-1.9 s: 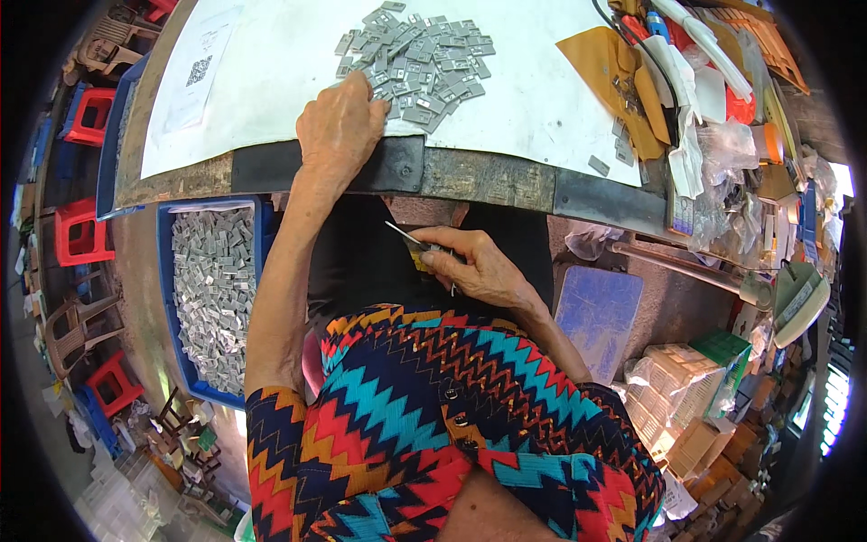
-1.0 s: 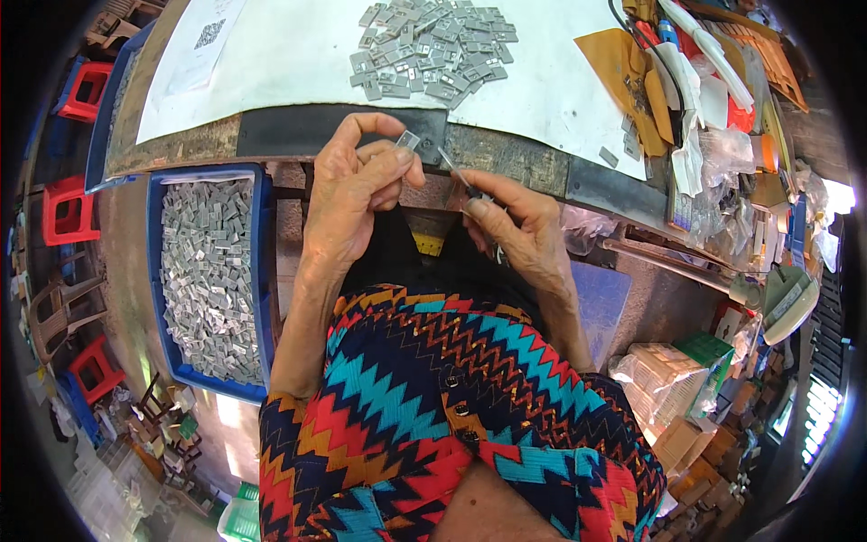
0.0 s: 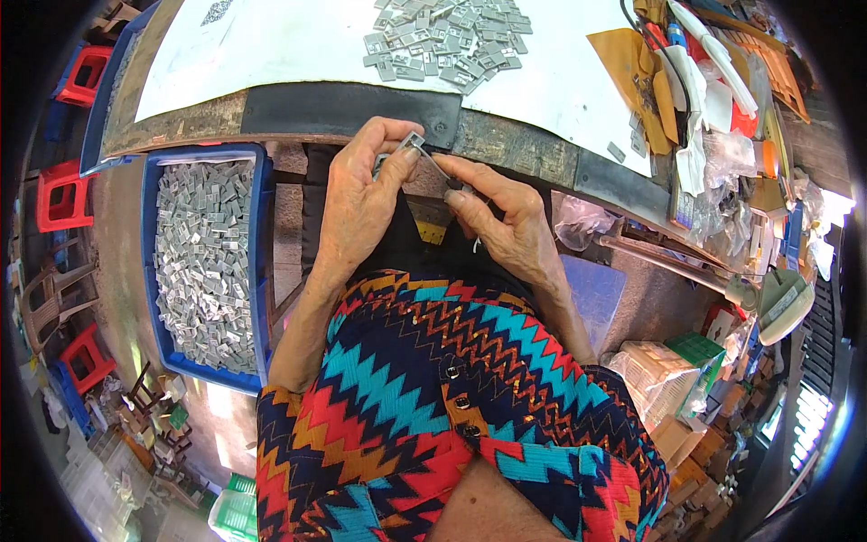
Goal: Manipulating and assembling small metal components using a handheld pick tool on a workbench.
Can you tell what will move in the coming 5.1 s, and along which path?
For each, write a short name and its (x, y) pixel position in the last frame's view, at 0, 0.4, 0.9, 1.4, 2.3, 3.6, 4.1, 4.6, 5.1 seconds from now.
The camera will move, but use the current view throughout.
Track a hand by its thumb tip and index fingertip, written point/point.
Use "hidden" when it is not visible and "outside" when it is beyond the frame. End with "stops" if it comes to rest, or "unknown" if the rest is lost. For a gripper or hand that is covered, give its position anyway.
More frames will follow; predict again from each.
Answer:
metal pick tool with wrapped handle: (454, 184) (426, 169) (421, 176) (406, 223) (415, 232) (468, 138) (445, 141) (446, 146) (434, 132)
left hand: (412, 152)/(418, 140) (404, 157)/(408, 136) (400, 165)/(406, 146) (199, 203)/(201, 188) (398, 82)/(369, 72) (399, 92)/(404, 92) (394, 94)/(400, 98) (399, 102)/(404, 100) (401, 114)/(403, 99)
right hand: (451, 200)/(441, 165) (442, 211)/(435, 166) (439, 211)/(432, 176) (407, 243)/(395, 212) (418, 248)/(410, 221) (471, 161)/(460, 128) (451, 161)/(440, 121) (454, 165)/(442, 125) (447, 170)/(443, 127)

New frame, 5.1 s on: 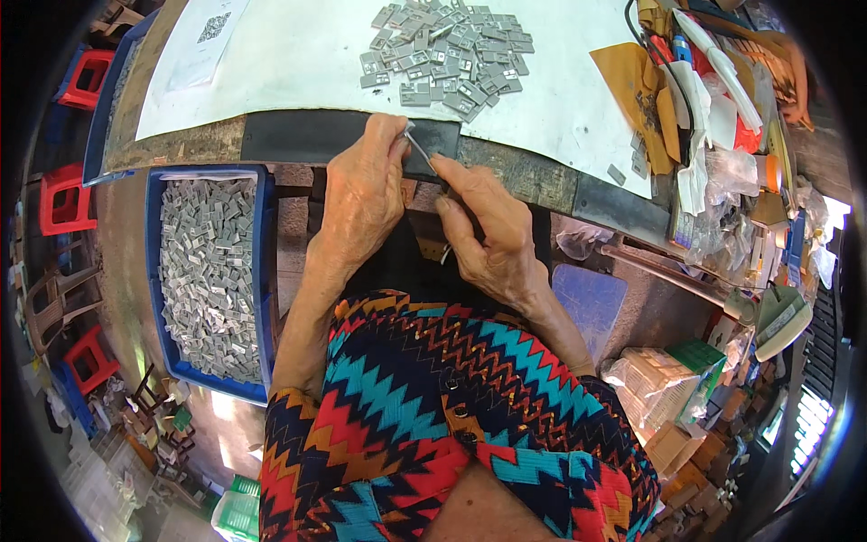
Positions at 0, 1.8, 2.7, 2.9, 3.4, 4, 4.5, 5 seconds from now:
metal pick tool with wrapped handle: (432, 165) (459, 224) (451, 225) (454, 220) (468, 197) (457, 157) (459, 166) (437, 201)
small grey metal plate: hidden hidden (402, 112) (400, 103) (402, 146) (431, 192) (395, 169) (382, 155)
left hand: (400, 144)/(402, 129) (409, 113)/(412, 100) (397, 115)/(398, 106) (396, 104)/(393, 98) (387, 141)/(393, 145) (438, 197)/(432, 198) (398, 180)/(407, 159) (382, 167)/(391, 151)
right hand: (445, 202)/(440, 161) (461, 241)/(446, 208) (450, 241)/(437, 209) unknown

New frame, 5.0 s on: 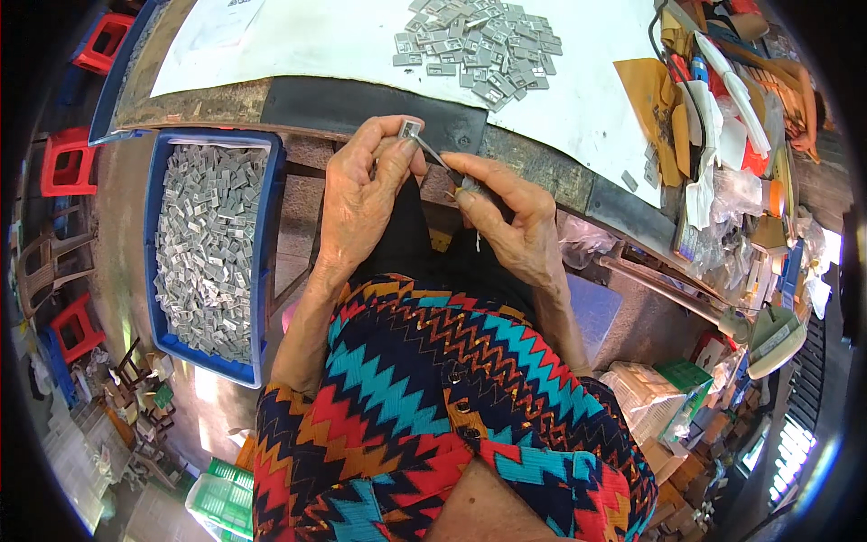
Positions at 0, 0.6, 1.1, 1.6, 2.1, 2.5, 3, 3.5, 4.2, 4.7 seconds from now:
metal pick tool with wrapped handle: (461, 182) (451, 179) (432, 172) (404, 218) (435, 223) (448, 226) (447, 234) (459, 223) (471, 203) (479, 217)
small grey metal plate: (442, 69) (442, 69) (442, 69) (442, 69) (442, 69) (442, 69) (420, 84) (394, 104) (409, 163) (437, 207)
left hand: (410, 142)/(419, 128) (410, 146)/(411, 129) (407, 157)/(408, 143) (219, 181)/(217, 155) (240, 118)/(235, 88) (426, 78)/(437, 60) (437, 75)/(439, 67) (389, 105)/(402, 88) (395, 151)/(418, 142) (425, 198)/(441, 192)
right hand: (464, 200)/(452, 162) (460, 207)/(451, 166) (450, 209)/(443, 173) (410, 233)/(396, 199) (440, 239)/(429, 206) (452, 245)/(444, 214) (449, 250)/(441, 219) (463, 237)/(451, 207) (472, 222)/(464, 190) (478, 237)/(474, 204)

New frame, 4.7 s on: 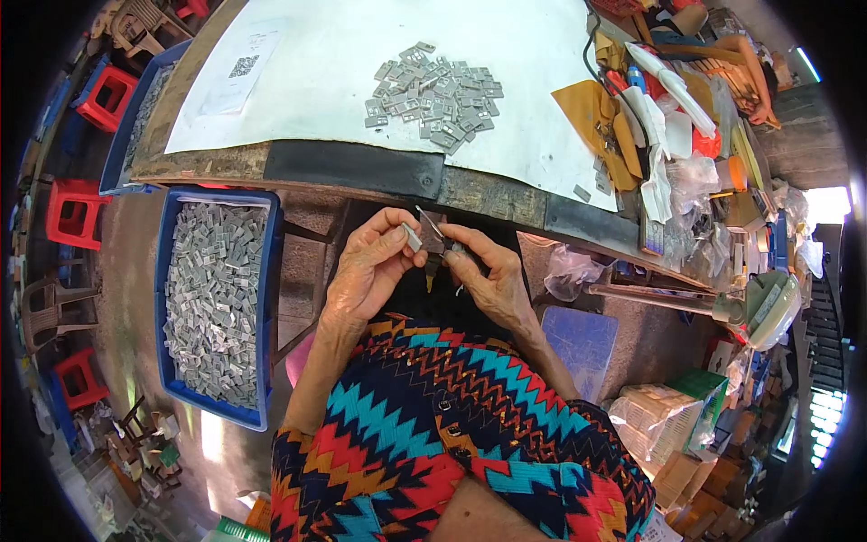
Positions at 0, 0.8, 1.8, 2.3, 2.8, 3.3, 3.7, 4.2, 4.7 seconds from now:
metal pick tool with wrapped handle: (448, 244) (453, 251) (435, 232) (428, 236) (434, 237) (435, 234) (426, 226) (426, 209) (444, 228)
small grey metal plate: (410, 237) (412, 230) (377, 192) (380, 193) (394, 195) (396, 192) (391, 186) hidden hidden
left hand: (399, 229)/(412, 224) (410, 231)/(418, 219) (377, 196)/(386, 193) (379, 197)/(389, 192) (393, 201)/(400, 194) (396, 199)/(400, 190) (390, 195)/(393, 184) (403, 194)/(402, 185) (370, 147)/(382, 146)
right hand: (449, 261)/(444, 234) (452, 265)/(450, 243) (438, 255)/(429, 225) (435, 256)/(425, 223) (441, 254)/(431, 222) (440, 253)/(433, 221) (433, 247)/(426, 211) (438, 242)/(430, 208) (443, 243)/(433, 219)

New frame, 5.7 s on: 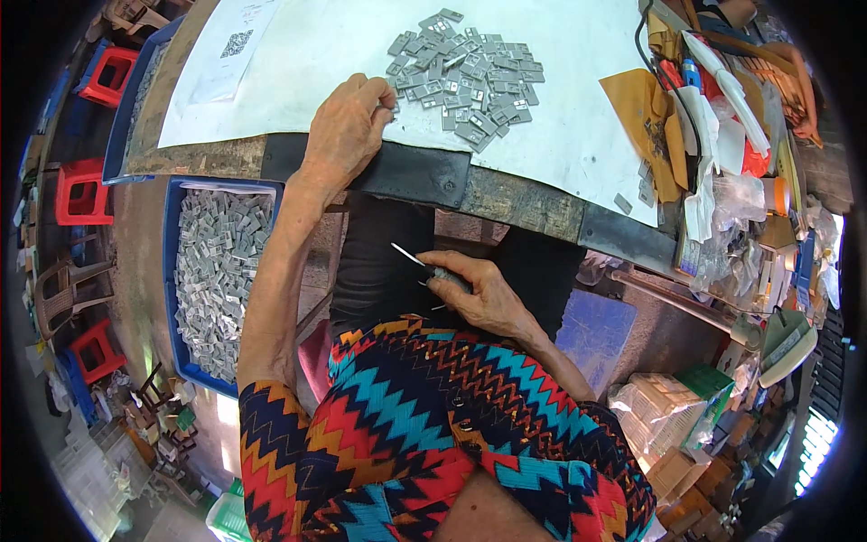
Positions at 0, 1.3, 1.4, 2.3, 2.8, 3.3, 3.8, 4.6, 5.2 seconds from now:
metal pick tool with wrapped handle: (432, 271) (469, 227) (472, 226) (468, 236) (458, 236) (428, 218) (422, 226) (467, 264) (475, 260)
small grey metal plate: (393, 108) (402, 165) (418, 180) (434, 188) (426, 189) hidden hidden hidden hidden
left hand: (389, 111)/(389, 99) (387, 155)/(409, 156) (400, 168)/(424, 170) (430, 197)/(434, 186) (422, 200)/(426, 189) (406, 206)/(409, 191) (400, 211)/(396, 207) (239, 209)/(240, 190) (489, 138)/(476, 116)
right hand: (433, 282)/(420, 259) (467, 248)/(459, 211) (470, 246)/(462, 209) (466, 256)/(461, 222) (459, 255)/(451, 221) (444, 260)/(439, 217) (437, 259)/(429, 228) (464, 278)/(458, 249) (473, 277)/(471, 248)

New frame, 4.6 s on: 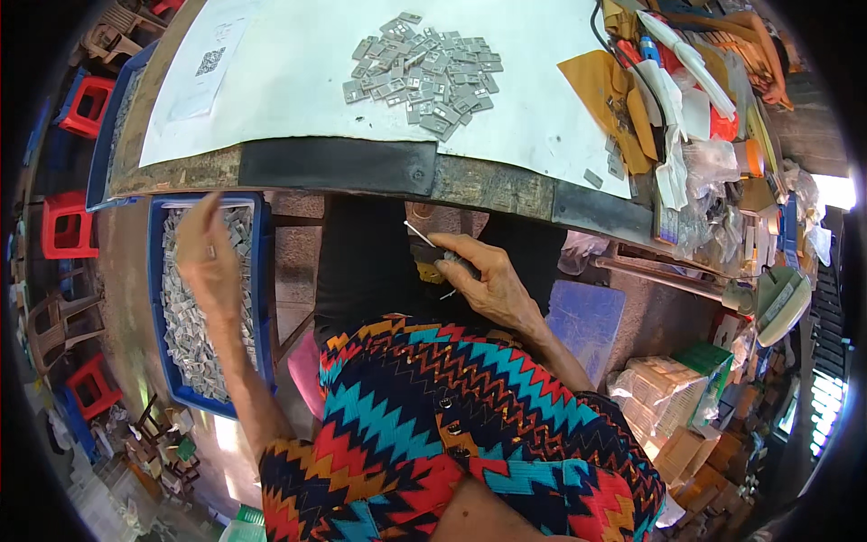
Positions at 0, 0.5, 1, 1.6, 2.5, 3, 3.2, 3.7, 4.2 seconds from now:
metal pick tool with wrapped handle: (443, 252) (452, 249) (447, 250) (447, 245) (473, 192) (455, 184) (448, 183) (430, 216) (410, 203)
small grey metal plate: hidden hidden hidden (396, 93) (439, 210) (431, 203) (408, 184) (385, 175) (382, 176)
left hand: (219, 219)/(219, 199) (453, 129)/(438, 110) (397, 110)/(406, 96) (382, 103)/(380, 91) (420, 194)/(433, 189) (427, 210)/(434, 203) (408, 190)/(417, 180) (383, 178)/(393, 172) (382, 187)/(380, 171)
right hand: (441, 266)/(433, 238) (451, 266)/(446, 238) (447, 265)/(439, 237) (445, 262)/(437, 233) (451, 221)/(457, 172) (437, 208)/(445, 167) (442, 204)/(439, 170) (433, 238)/(422, 202) (426, 241)/(416, 204)

